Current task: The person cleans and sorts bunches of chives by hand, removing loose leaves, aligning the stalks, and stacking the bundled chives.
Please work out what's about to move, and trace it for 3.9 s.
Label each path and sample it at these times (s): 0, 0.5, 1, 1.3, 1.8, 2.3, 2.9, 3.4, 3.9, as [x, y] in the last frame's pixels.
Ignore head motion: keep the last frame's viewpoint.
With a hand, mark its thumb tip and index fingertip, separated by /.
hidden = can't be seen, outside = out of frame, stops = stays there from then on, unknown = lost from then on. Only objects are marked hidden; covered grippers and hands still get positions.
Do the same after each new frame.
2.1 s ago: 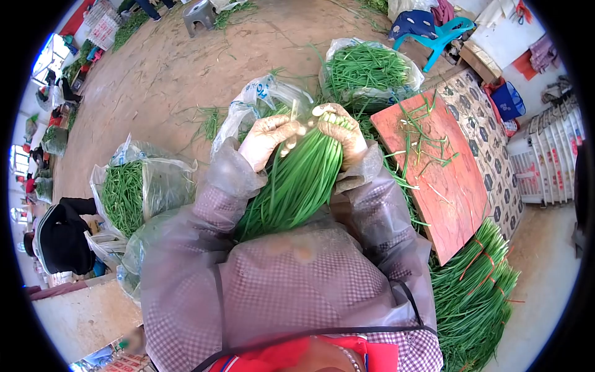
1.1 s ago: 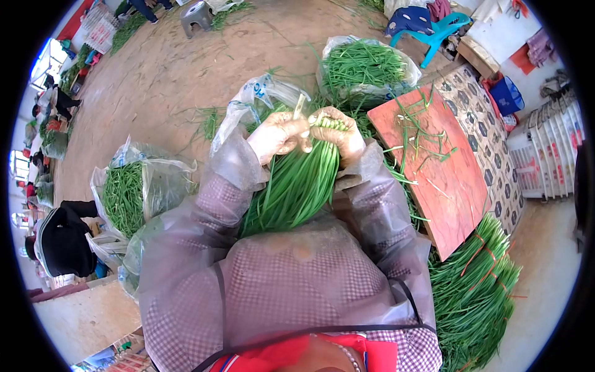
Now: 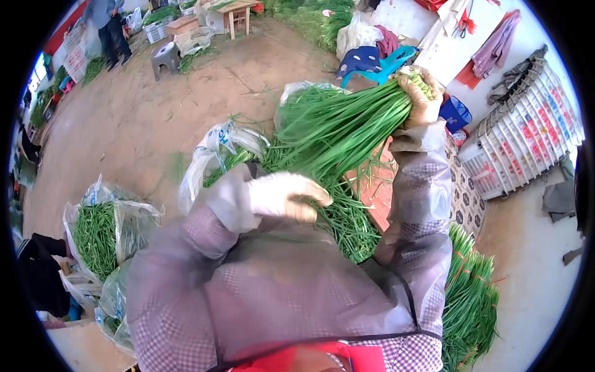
bunch of green chives: [351, 123] [281, 141] [257, 129] [251, 137] [252, 139] [259, 145] [232, 124] [227, 120] [224, 122]
left hand: [312, 224]/[325, 200] [256, 145]/[296, 160] [252, 160]/[281, 159] [252, 171]/[274, 161] [258, 177]/[275, 160] [272, 182]/[277, 168] [237, 146]/[254, 128] [228, 132]/[246, 117] [224, 127]/[244, 113]
right hand: [403, 78]/[410, 70] [254, 208]/[251, 202] [239, 222]/[234, 221] [274, 139]/[259, 109] [326, 82]/[330, 74] [259, 101]/[264, 100] [319, 146]/[323, 133] [260, 176]/[261, 164] [271, 170]/[271, 170]

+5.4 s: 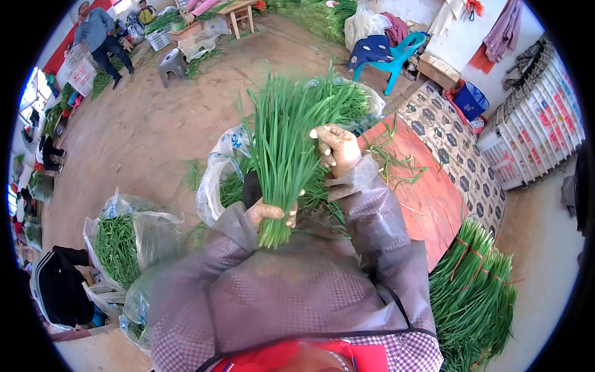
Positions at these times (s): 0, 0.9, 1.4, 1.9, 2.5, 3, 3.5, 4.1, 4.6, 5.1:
bunch of green chives: [282, 163] [287, 166] [288, 169] [289, 169] [290, 168] [292, 167] [294, 168] [288, 171] stops
right hand: [321, 131]/[315, 135] [305, 147]/[307, 123] [304, 154]/[308, 146] [355, 111]/[359, 109] [352, 139]/[335, 122] [373, 111]/[361, 89] [377, 79]/[375, 73] [370, 75]/[370, 75] [335, 140]/[336, 131] [335, 117]/[328, 112]

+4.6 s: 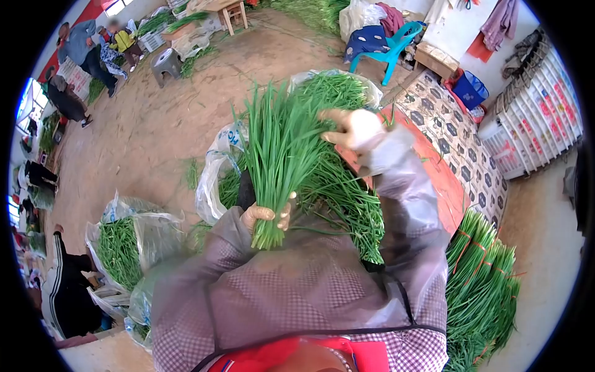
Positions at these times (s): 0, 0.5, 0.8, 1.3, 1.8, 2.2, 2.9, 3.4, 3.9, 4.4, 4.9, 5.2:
bunch of green chives: [278, 167] [281, 170] [277, 169] [276, 171] [276, 169] [269, 169] [321, 99] [347, 104] [351, 114] [357, 119] [352, 135] [307, 174]
left hand: [270, 218]/[295, 196] [272, 222]/[298, 201] [269, 219]/[294, 198] [263, 220]/[291, 198] [265, 216]/[293, 193] [257, 212]/[285, 189] [298, 152]/[281, 124] [318, 168]/[304, 122] [272, 164]/[272, 155] [302, 173]/[301, 169] [281, 170]/[286, 147] [306, 196]/[306, 168]
right hand: [327, 134]/[329, 125] [328, 110]/[321, 105] [341, 95]/[333, 79] [342, 91]/[340, 90] [325, 122]/[321, 120] [350, 92]/[345, 81] [274, 145]/[283, 122] [327, 118]/[323, 109] [351, 108]/[346, 92] [357, 112]/[351, 95] [350, 131]/[338, 111] [309, 187]/[294, 169]

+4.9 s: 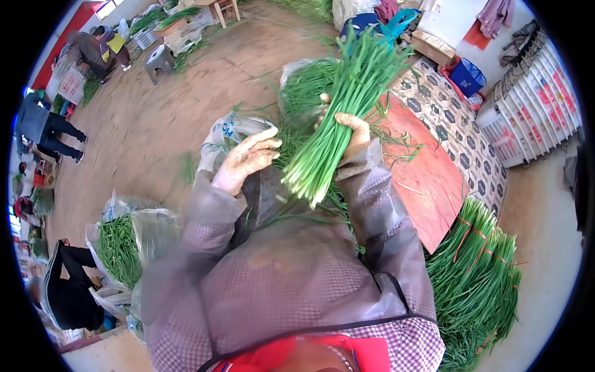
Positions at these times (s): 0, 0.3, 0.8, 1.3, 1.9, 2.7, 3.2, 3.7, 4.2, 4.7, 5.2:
bunch of green chives: [342, 121] [297, 162] [294, 160] [293, 159] [294, 162] [451, 168] [435, 186] [433, 182] [426, 181] stops
left hand: [268, 160]/[274, 135] [294, 185]/[296, 156] [300, 196]/[274, 143] [266, 134]/[263, 122] [257, 100]/[260, 103] [229, 109]/[228, 101] [296, 120]/[299, 113] [288, 131]/[291, 126] [293, 137]/[296, 130] [292, 137]/[295, 132] [213, 139]/[220, 140]
right hand: [339, 116]/[327, 97] [299, 176]/[283, 158] [281, 181]/[275, 162] [283, 181]/[272, 158] [286, 183]/[272, 161] [449, 173]/[439, 145] [426, 187]/[424, 185] [427, 203]/[431, 183] [433, 182]/[444, 185] [434, 185]/[451, 187] [429, 162]/[437, 154]

